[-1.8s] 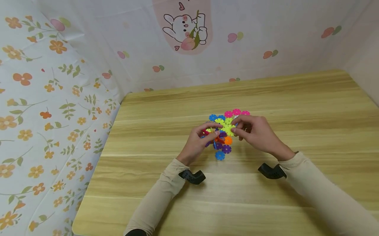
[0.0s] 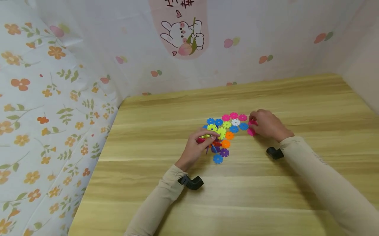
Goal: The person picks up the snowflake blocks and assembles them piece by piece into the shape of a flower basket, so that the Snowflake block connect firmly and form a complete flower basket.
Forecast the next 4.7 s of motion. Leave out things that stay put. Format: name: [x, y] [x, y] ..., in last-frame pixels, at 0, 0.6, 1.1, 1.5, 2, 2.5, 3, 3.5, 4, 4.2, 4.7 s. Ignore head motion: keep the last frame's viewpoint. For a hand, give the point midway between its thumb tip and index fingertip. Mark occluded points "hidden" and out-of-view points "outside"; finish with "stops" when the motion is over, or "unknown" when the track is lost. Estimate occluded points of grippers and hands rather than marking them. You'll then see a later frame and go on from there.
multicolored snowflake block assembly: [211, 138] [211, 140] [210, 136] [210, 136] [211, 136] [213, 139] [218, 140] [219, 144] [215, 144] [216, 142] [214, 141]
pink snowflake block: [253, 123] [253, 127] [230, 134] [226, 136] [225, 135] [226, 138] [227, 134] [225, 134] [217, 132] stops
left hand: [219, 137] [220, 134] [219, 133] [220, 132] [220, 132] [222, 135] [223, 137] [227, 142] [216, 132] [215, 130] [220, 134]
right hand: [254, 125] [255, 124] [235, 135] [230, 136] [228, 137] [229, 141] [231, 135] [228, 133] [251, 130] [252, 133] [250, 136]

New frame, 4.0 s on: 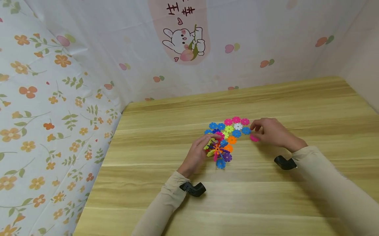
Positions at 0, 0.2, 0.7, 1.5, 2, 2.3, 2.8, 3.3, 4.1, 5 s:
pink snowflake block: [219, 136] [221, 135] [220, 135] [221, 135] [223, 137] [224, 136] [219, 136] [211, 136] [212, 133] [212, 133]
pink snowflake block: [255, 138] [253, 137] [253, 137] [232, 138] [231, 140] [230, 140] [227, 137] [219, 136] [220, 132] [221, 132]
blue snowflake block: [246, 131] [246, 131] [246, 131] [246, 131] [246, 131] [246, 131] [246, 131] [246, 131] [245, 131] [231, 136]
left hand: [218, 137] [217, 134] [222, 139] [225, 140] [227, 142] [228, 142] [228, 146] [222, 147] [223, 142] [223, 142]
right hand: [254, 134] [255, 137] [253, 140] [235, 138] [235, 143] [234, 143] [230, 137] [250, 124] [246, 134] [234, 136]

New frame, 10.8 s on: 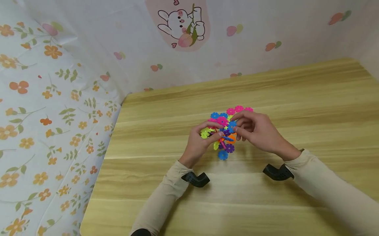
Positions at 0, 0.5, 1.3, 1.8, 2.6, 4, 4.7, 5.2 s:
pink snowflake block: [222, 121] [222, 121] [222, 124] [223, 123] [212, 123] stops
blue snowflake block: [232, 127] [233, 126] [231, 130] [232, 128] [222, 122] [221, 119] stops
orange snowflake block: [232, 139] [232, 139] [232, 139] [232, 139] [232, 139] [239, 137] [232, 124] [231, 124]
right hand: [234, 126] [236, 125] [234, 130] [233, 131] [236, 128] [242, 139] [236, 123] [234, 126]

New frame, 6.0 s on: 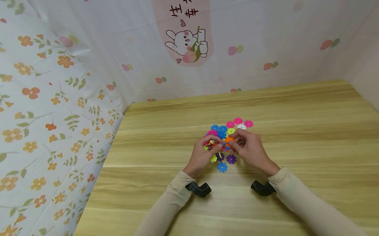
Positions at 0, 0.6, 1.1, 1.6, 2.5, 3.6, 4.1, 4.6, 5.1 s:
multicolored snowflake block assembly: [217, 144] [212, 141] [211, 136] [211, 136] [212, 136] [218, 135] [221, 142] [215, 144] [215, 144]
pink snowflake block: [213, 134] [204, 131] [201, 128] [201, 128] [203, 128] [208, 127] [208, 143] hidden hidden
blue snowflake block: [222, 134] [213, 130] [209, 124] [209, 124] [211, 124] [215, 124] [213, 135] hidden hidden
orange snowflake block: [229, 140] [221, 136] [218, 126] [218, 126] [221, 127] [224, 125] [220, 130] [210, 132] [210, 131]
purple snowflake block: [232, 159] [232, 159] [231, 160] [230, 138] [226, 133] [228, 133] [228, 133] [220, 134] [219, 133]
left hand: [226, 144] [217, 137] [214, 134] [215, 134] [219, 135] [224, 134] [224, 139] [222, 142] [222, 142]
right hand: [231, 143] [232, 140] [234, 161] [233, 137] [231, 133] [232, 132] [230, 131] [236, 138] [239, 145]

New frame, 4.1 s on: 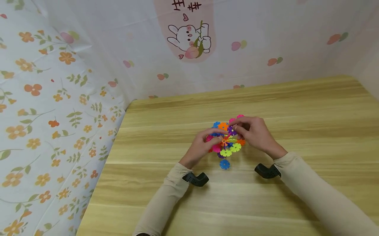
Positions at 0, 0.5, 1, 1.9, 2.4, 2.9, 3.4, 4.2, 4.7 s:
orange snowflake block: [223, 127] [214, 129] [213, 128] [212, 128] [213, 127] [213, 126] [214, 128] [213, 126] [220, 121]
purple snowflake block: [232, 130] [223, 131] [222, 130] [222, 129] [222, 129] [222, 128] [223, 129] [223, 127] [229, 121]
orange snowflake block: [241, 142] [241, 142] [240, 140] [235, 130] [231, 134] [230, 135] [228, 136] [229, 133] [236, 127]
left hand: [227, 136] [225, 139] [225, 140] [224, 138] [225, 137] [226, 136] [227, 137] [226, 134] [217, 129]
right hand: [234, 128] [239, 135] [242, 142] [239, 130] [234, 133] [233, 134] [232, 136] [232, 135] [240, 128]

